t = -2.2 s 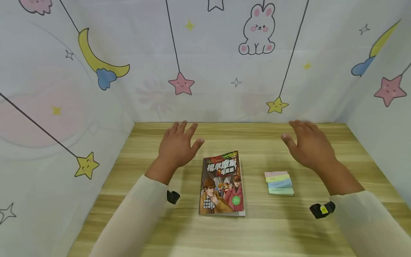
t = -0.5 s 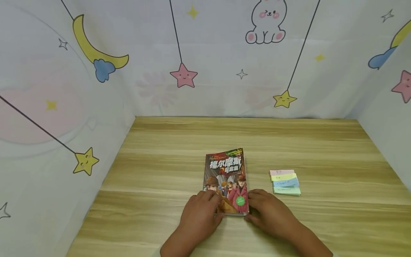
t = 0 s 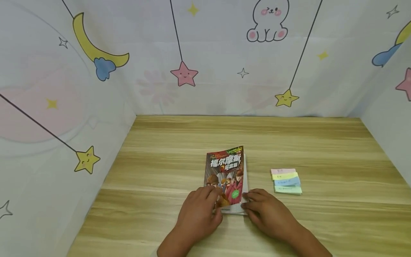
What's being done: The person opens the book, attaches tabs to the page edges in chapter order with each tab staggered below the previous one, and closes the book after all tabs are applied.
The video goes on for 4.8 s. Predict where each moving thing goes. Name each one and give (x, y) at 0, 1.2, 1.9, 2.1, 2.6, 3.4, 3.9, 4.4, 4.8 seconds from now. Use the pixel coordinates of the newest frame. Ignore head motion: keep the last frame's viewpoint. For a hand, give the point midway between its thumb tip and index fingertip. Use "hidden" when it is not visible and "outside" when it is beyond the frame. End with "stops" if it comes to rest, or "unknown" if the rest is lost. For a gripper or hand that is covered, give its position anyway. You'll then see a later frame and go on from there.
Sherlock Holmes paperback book: (225, 181) (207, 182) stops
left hand: (216, 197) (212, 207) (211, 202) (208, 191) (190, 179) (213, 207) (211, 196) (188, 179) (203, 195)

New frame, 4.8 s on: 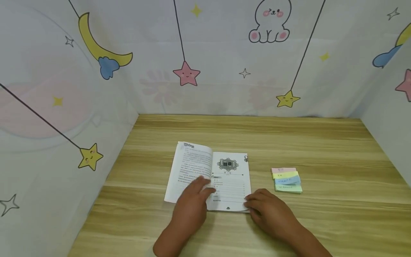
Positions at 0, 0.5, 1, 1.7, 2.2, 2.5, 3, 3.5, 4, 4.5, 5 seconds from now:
left hand: (204, 193) (218, 207) (213, 193) (216, 205) (214, 202) (213, 189) (198, 177) (202, 188) (205, 192) (215, 198) (215, 198)
right hand: (243, 205) (244, 207) (245, 196) (248, 202) (250, 206) (245, 207) (244, 207) (244, 208) (244, 208) (246, 206) (278, 166)

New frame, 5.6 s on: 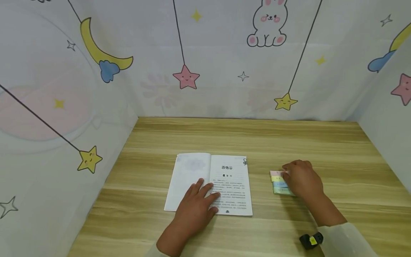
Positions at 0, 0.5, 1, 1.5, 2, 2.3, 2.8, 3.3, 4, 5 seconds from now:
pink sticky index tab: (281, 173) (281, 173) (281, 173) (281, 173) (281, 172) (281, 173) (280, 173) (280, 173) (278, 173) (271, 166)
right hand: (277, 171) (277, 172) (276, 173) (277, 173) (277, 172) (277, 173) (276, 172) (274, 174) (275, 175) (260, 162)

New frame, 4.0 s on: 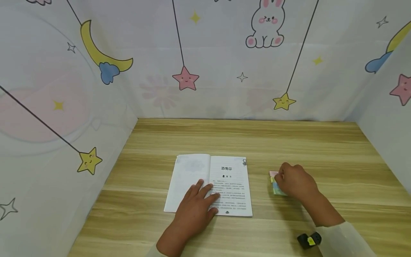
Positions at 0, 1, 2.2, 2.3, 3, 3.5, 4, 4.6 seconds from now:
pink sticky index tab: (278, 173) (270, 166) (251, 160) stops
right hand: (274, 175) (260, 163) (245, 157) stops

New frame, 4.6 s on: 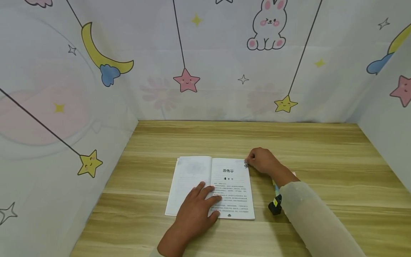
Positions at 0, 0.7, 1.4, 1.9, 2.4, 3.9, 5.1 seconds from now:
pink sticky index tab: (252, 161) (252, 161) (253, 161) (253, 162) (254, 162) (233, 138) (176, 156)
right hand: (243, 159) (244, 156) (245, 155) (248, 152) (255, 151) (243, 216) (245, 213)

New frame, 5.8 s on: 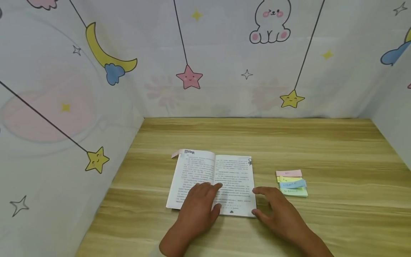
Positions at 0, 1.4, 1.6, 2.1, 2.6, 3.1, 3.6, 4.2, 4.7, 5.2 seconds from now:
left hand: (219, 199) (216, 204) (216, 205) (194, 196) (212, 206) (214, 199) (200, 180) (212, 206) (214, 199) (196, 179)
right hand: (249, 202) (246, 210) (247, 209) (245, 196) (244, 204) (243, 195) (243, 210) (245, 209) (241, 196) (242, 210)

